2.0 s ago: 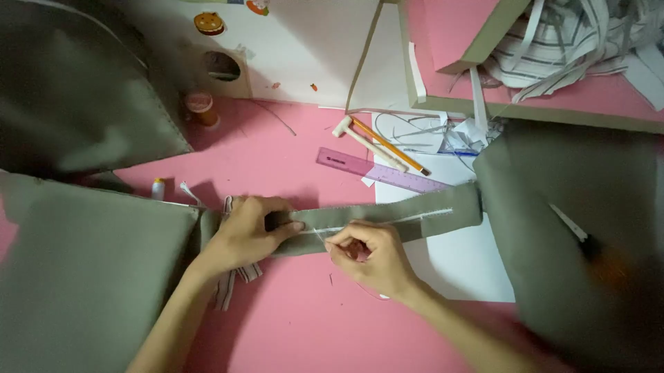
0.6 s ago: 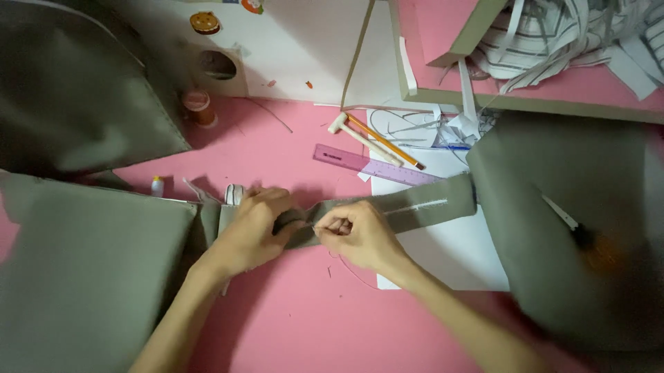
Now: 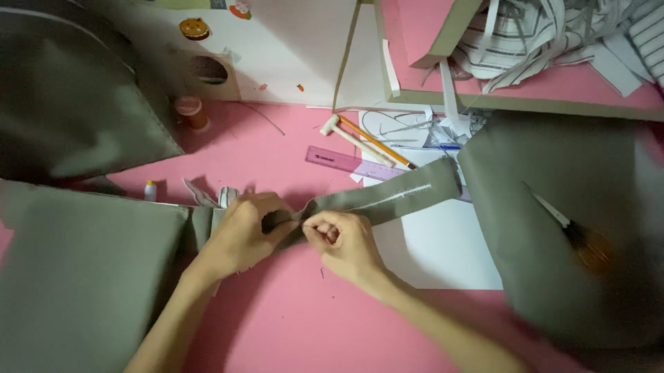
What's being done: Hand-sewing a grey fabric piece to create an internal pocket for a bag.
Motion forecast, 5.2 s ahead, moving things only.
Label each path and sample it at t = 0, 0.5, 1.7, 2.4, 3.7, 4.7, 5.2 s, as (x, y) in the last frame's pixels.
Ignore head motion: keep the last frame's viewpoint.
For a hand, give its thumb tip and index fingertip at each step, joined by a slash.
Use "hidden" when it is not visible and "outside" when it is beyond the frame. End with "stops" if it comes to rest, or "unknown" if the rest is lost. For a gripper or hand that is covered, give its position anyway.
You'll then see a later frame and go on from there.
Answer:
grey fabric strip with white seam: (340, 206) (339, 207) (341, 205) (341, 205) (349, 212) (336, 231) (332, 221)
sewing needle with white thread: (302, 223) (302, 225) (305, 221) (302, 222) (301, 221) (304, 220) (323, 159)
left hand: (293, 227)/(296, 221) (290, 227)/(291, 217) (286, 223)/(290, 214) (290, 224)/(293, 213) (293, 228)/(298, 225) (286, 233)/(291, 225) (279, 229)/(284, 222)
right hand: (309, 231)/(306, 229) (307, 227)/(305, 228) (312, 230)/(314, 234) (311, 228)/(309, 231) (307, 226)/(312, 231) (307, 226)/(300, 225) (340, 132)/(344, 133)

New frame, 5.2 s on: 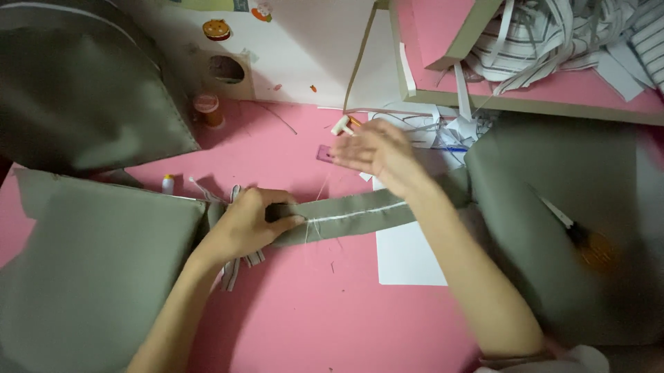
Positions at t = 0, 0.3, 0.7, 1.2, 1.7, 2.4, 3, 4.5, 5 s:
sewing needle with white thread: (337, 155) (415, 127) (439, 123) (413, 115) hidden hidden hidden hidden hidden
right hand: (355, 130)/(358, 130) (422, 105)/(427, 107) (440, 110)/(434, 121) (406, 113)/(405, 117) (460, 125)/(458, 122) (314, 202)/(312, 201) (321, 206)/(316, 209) (325, 212)/(317, 217) (322, 212)/(316, 217)

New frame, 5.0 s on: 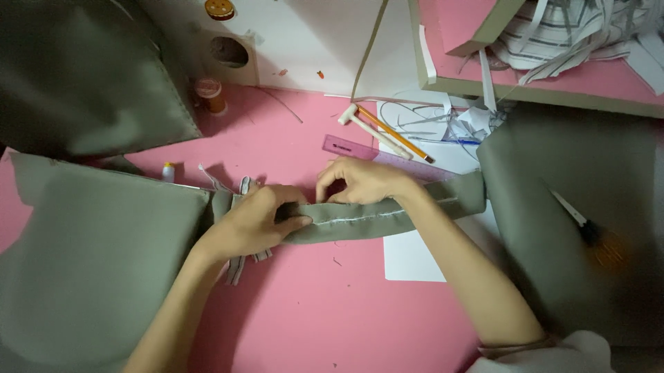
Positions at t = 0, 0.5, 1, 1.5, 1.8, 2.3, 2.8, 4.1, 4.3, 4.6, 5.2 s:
grey fabric strip with white seam: (353, 220) (354, 219) (351, 220) (371, 211) (349, 214) (350, 211) (353, 202) (340, 168) (343, 177) (351, 184) (352, 203)
sewing needle with white thread: hidden hidden hidden (313, 218) (434, 202) (408, 189) (393, 182) (384, 166) (385, 170) (417, 164) (445, 168)
left hand: (303, 224)/(306, 218) (302, 218)/(305, 211) (295, 217)/(291, 222) (299, 220)/(297, 220) (297, 217)/(301, 212) (300, 213)/(301, 207) (302, 211)/(312, 210) (314, 200)/(335, 176) (302, 208)/(320, 172) (292, 186)/(284, 161) (289, 212)/(278, 202)
right hand: (328, 204)/(321, 209) (334, 202)/(324, 208) (323, 197)/(319, 192) (325, 218)/(316, 231) (421, 205)/(448, 193) (484, 202)/(468, 207) (397, 174)/(391, 172) (384, 157)/(383, 175) (386, 161)/(389, 178) (419, 160)/(415, 169) (455, 161)/(442, 166)

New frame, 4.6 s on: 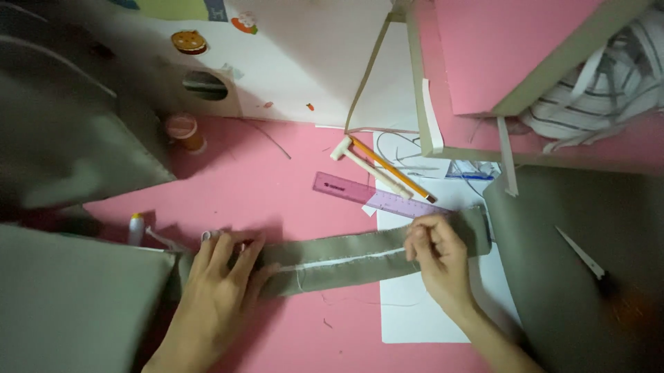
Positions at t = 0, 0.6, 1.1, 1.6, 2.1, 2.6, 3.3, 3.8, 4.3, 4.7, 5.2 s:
grey fabric strip with white seam: (340, 261) (342, 281) (341, 281) (338, 276) (334, 281) (332, 268) (333, 267) (335, 262) (341, 263) (336, 256) (338, 259)
sewing needle with white thread: (415, 234) (447, 242) (444, 240) (416, 265) (377, 301) (292, 297) (291, 292) stops
left hand: (272, 265)/(262, 236) (270, 291)/(257, 277) (265, 286)/(269, 279) (269, 277)/(248, 286) (273, 291)/(243, 294) (270, 286)/(258, 294) (268, 287)/(252, 293) (273, 293)/(268, 287) (278, 300)/(271, 296) (277, 289)/(266, 279) (282, 291)/(273, 287)
right hand: (417, 231)/(412, 237) (458, 235)/(443, 239) (456, 235)/(444, 238) outside (382, 313)/(383, 312) (303, 304)/(308, 316) (301, 300)/(305, 309) (297, 298)/(300, 305) (295, 290)/(298, 295) (306, 288)/(304, 290) (301, 288)/(305, 295)

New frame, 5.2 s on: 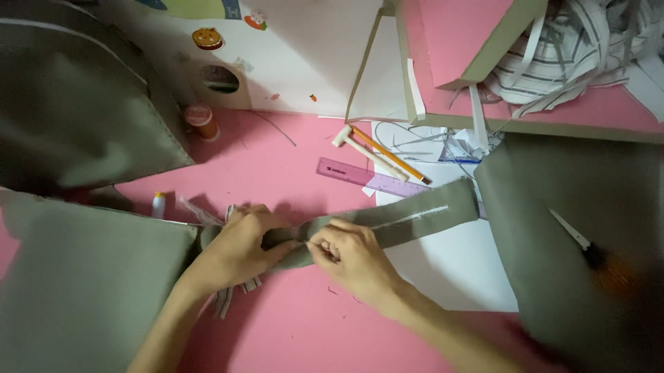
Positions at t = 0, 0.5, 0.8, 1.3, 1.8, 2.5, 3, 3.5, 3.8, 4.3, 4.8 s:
grey fabric strip with white seam: (347, 219) (345, 242) (341, 246) (341, 240) (342, 240) stops
sewing needle with white thread: (306, 243) (308, 243) (302, 233) (359, 159) (450, 136) (303, 229) stops
left hand: (297, 246)/(288, 243) (286, 248)/(290, 242) (285, 251)/(289, 246) (283, 249)/(287, 246) (285, 252)/(285, 253) (283, 251)/(281, 252) stops
right hand: (314, 245)/(318, 250) (319, 211)/(321, 217) (307, 233)/(303, 233) (379, 129)/(378, 132) (455, 116)/(451, 129) (309, 227)/(305, 226) (312, 230)/(306, 234) stops

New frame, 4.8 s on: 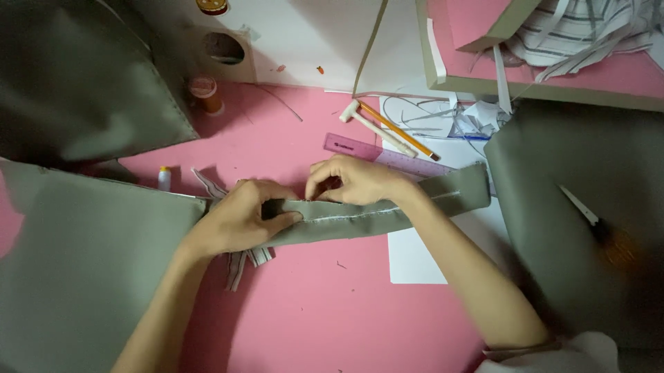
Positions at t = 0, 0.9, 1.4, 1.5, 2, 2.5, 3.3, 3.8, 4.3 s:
grey fabric strip with white seam: (353, 218) (350, 220) (373, 205) (353, 197) (348, 209) (344, 204) (342, 200) stops
sewing needle with white thread: (308, 201) (302, 202) (299, 216) (309, 219) (316, 227) (321, 234) (299, 219) (300, 220) (297, 214)
left hand: (292, 219)/(295, 219) (289, 220)/(292, 214) (294, 217)/(288, 220) (288, 213)/(288, 210) (288, 218)/(294, 211) (277, 221)/(287, 214) (269, 218)/(282, 213) (269, 219)/(282, 213) (284, 219)/(284, 220)
right hand: (318, 200)/(312, 208) (311, 195)/(301, 198) (307, 224)/(305, 234) (326, 236)/(327, 244) (441, 262)/(451, 259) (331, 235)/(330, 232) (308, 228)/(307, 225) (309, 230)/(308, 228) (302, 220)/(303, 221)

